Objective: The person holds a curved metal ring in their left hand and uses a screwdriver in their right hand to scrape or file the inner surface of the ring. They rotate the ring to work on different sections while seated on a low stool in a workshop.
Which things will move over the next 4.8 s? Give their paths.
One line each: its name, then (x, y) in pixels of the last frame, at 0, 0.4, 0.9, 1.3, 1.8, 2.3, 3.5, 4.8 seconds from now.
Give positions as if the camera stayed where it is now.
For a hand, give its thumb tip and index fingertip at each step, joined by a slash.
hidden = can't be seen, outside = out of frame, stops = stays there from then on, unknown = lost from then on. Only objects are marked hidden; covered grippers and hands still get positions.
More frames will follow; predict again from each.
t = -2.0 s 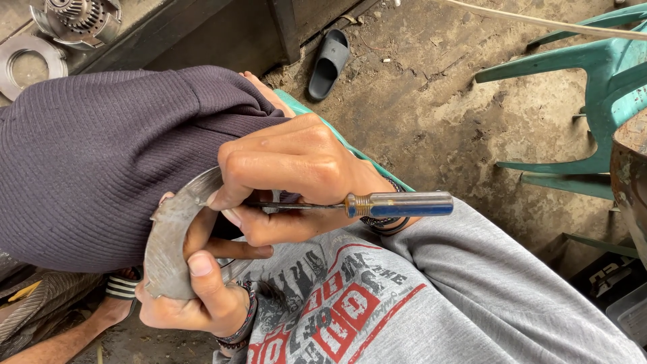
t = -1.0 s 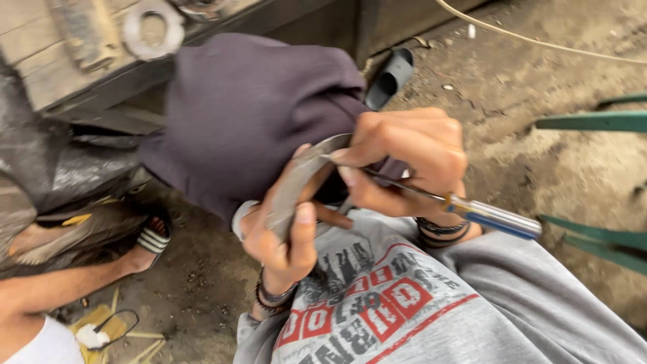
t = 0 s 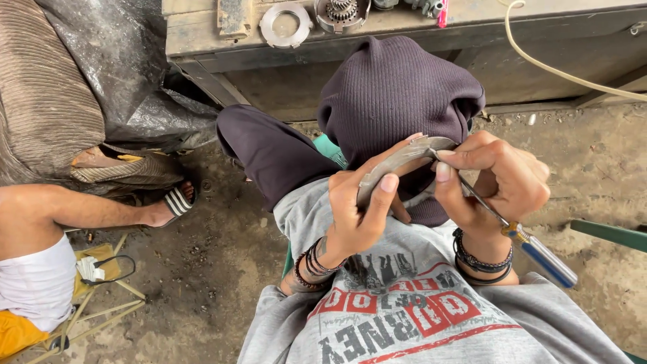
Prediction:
flat gray metal ring: (398, 160) (387, 155) stops
blue-handled screwdriver: (506, 225) (505, 215) (502, 201) (501, 200) (500, 201) (497, 201) (499, 202) (502, 202)
left hand: (392, 175)/(421, 157) (380, 171)/(403, 143) (380, 168)/(399, 134) (380, 167)/(397, 132) (377, 167)/(401, 140) (379, 168)/(399, 138) (379, 166)/(403, 139) (382, 166)/(401, 128)
right hand: (442, 158)/(446, 161) (427, 158)/(432, 160) (430, 149)/(436, 148) (428, 147)/(434, 144) (422, 150)/(431, 151) (426, 147)/(432, 148) (424, 148)/(432, 154) (420, 148)/(429, 153)

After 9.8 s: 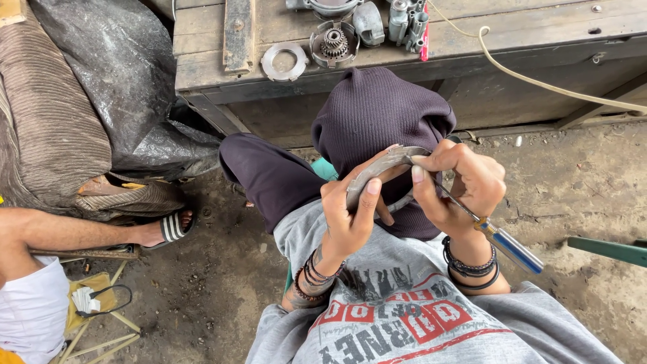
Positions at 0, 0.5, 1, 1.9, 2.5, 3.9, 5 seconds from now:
flat gray metal ring: (383, 164) (383, 163) (384, 163) (384, 163) (384, 163) (395, 169) (409, 195)
blue-handled screwdriver: (478, 219) (477, 218) (481, 221) (483, 221) (481, 217) (498, 218) (525, 278)
left hand: (377, 179)/(394, 146) (377, 179)/(394, 147) (376, 178)/(395, 148) (377, 178)/(396, 148) (380, 178)/(396, 147) (391, 187)/(402, 151) (399, 220)/(419, 178)
right hand: (413, 164)/(417, 166) (413, 164)/(418, 166) (409, 166)/(415, 170) (409, 167)/(418, 172) (412, 164)/(417, 167) (429, 166)/(434, 168) (461, 213)/(453, 208)

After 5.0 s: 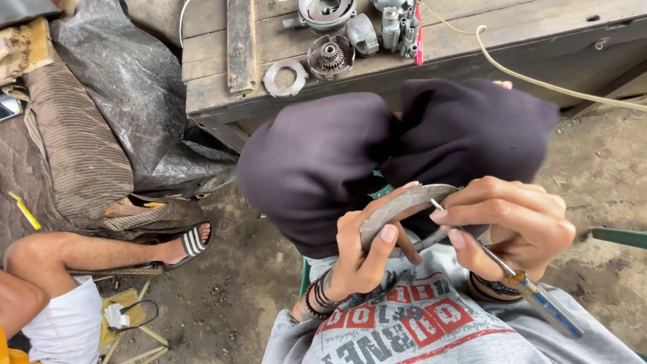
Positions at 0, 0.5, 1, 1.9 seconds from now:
flat gray metal ring: (401, 202) (366, 197) (393, 201) (429, 207)
blue-handled screwdriver: (513, 275) (456, 265) (468, 253) (507, 250)
left hand: (392, 227)/(410, 186) (358, 215)/(380, 179) (382, 217)/(407, 186) (415, 229)/(440, 191)
right hand: (449, 217)/(442, 213) (404, 227)/(401, 215) (450, 202)/(447, 200) (500, 199)/(499, 199)

